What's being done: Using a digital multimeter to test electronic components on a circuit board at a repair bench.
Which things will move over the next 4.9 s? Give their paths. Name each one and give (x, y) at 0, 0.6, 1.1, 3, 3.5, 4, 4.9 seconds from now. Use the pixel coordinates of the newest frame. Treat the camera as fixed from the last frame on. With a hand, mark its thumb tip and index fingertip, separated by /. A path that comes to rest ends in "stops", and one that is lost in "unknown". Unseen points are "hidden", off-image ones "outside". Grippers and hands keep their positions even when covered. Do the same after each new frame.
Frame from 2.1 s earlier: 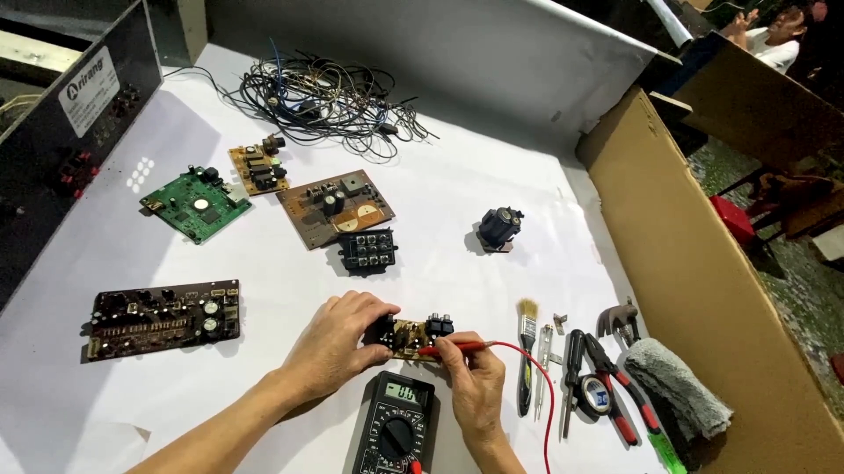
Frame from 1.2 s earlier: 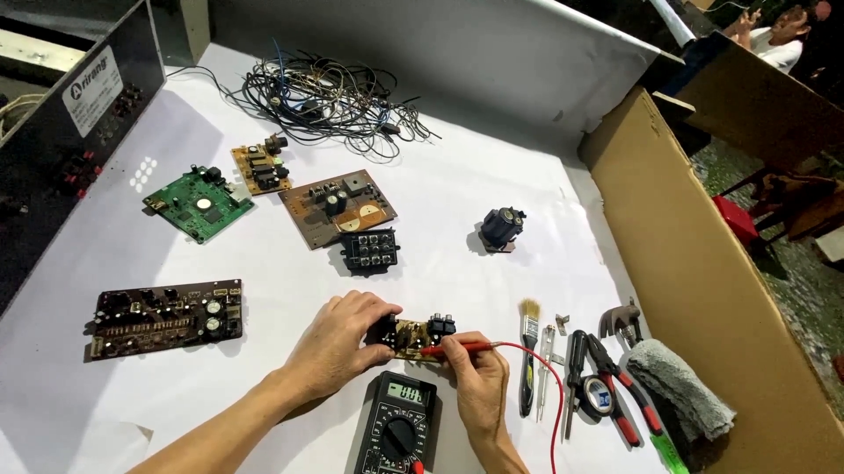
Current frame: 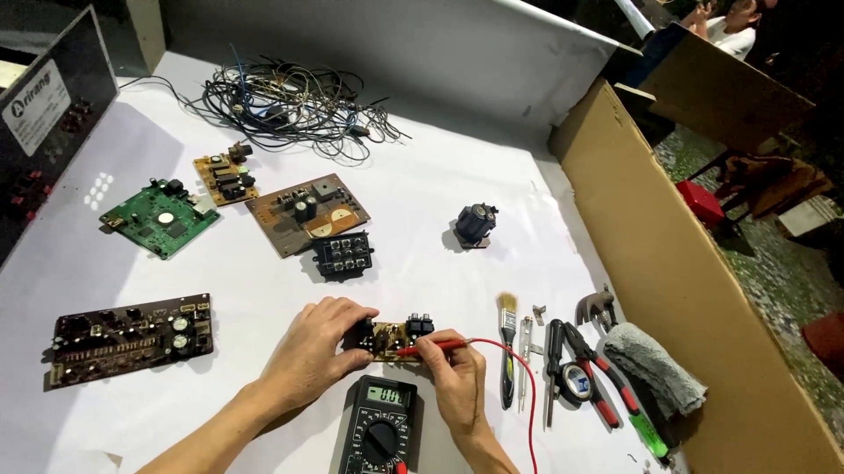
red multimeter test probe: (435, 346) (432, 348) (438, 347) (441, 336) (455, 340) (454, 343) (445, 338)
right hand: (421, 341)/(417, 345) (420, 342)/(413, 350) (426, 339)/(422, 351) (437, 330)/(432, 338) (445, 332)/(440, 336) (447, 334)/(442, 337) (440, 330)/(426, 344)

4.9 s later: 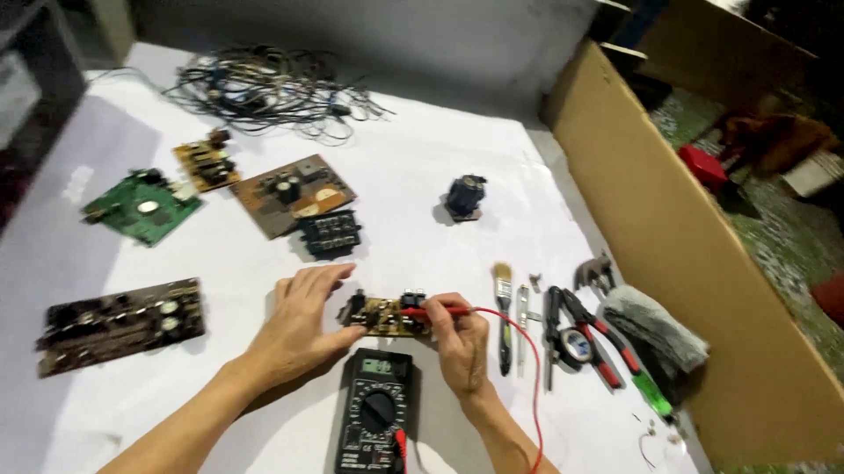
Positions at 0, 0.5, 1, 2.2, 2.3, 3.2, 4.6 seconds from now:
left hand: (360, 331)/(354, 271) (400, 353)/(413, 308) unknown

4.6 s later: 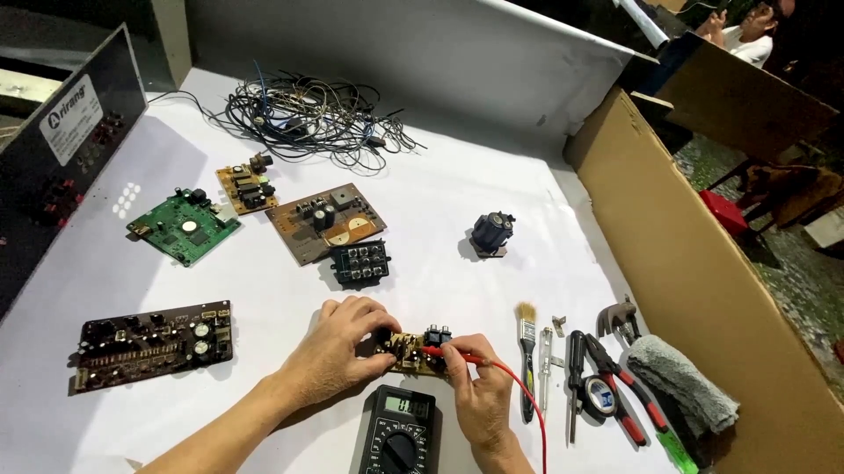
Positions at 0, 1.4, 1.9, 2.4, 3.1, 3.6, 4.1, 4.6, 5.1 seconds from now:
red multimeter test probe: (458, 355) (449, 355) (446, 357) (446, 359) (441, 360) (447, 359) stops
right hand: (450, 349)/(444, 352) (437, 351)/(430, 346) (432, 354)/(427, 349) (433, 355)/(428, 350) (426, 358)/(422, 352) (438, 355)/(431, 350) (433, 355)/(428, 347) (431, 355)/(425, 348) (441, 352)/(431, 347)

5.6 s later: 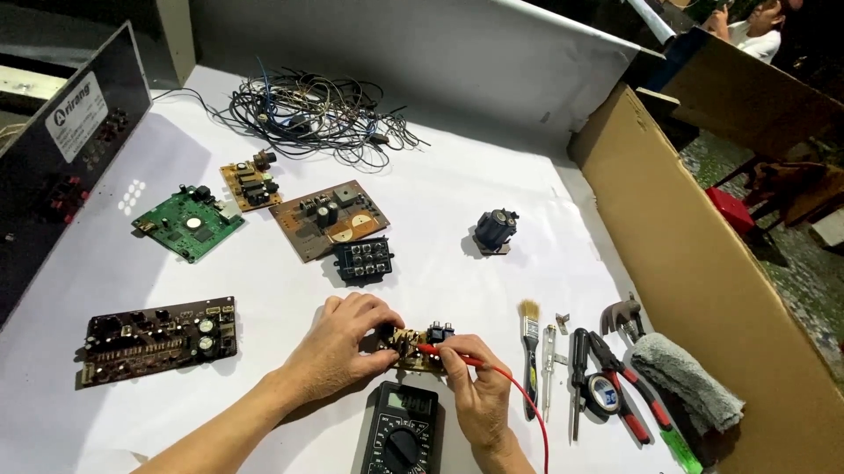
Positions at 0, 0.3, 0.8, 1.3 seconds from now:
right hand: (449, 349)/(437, 352) (444, 351)/(436, 354) (434, 357)/(430, 354) (433, 359)/(428, 356)

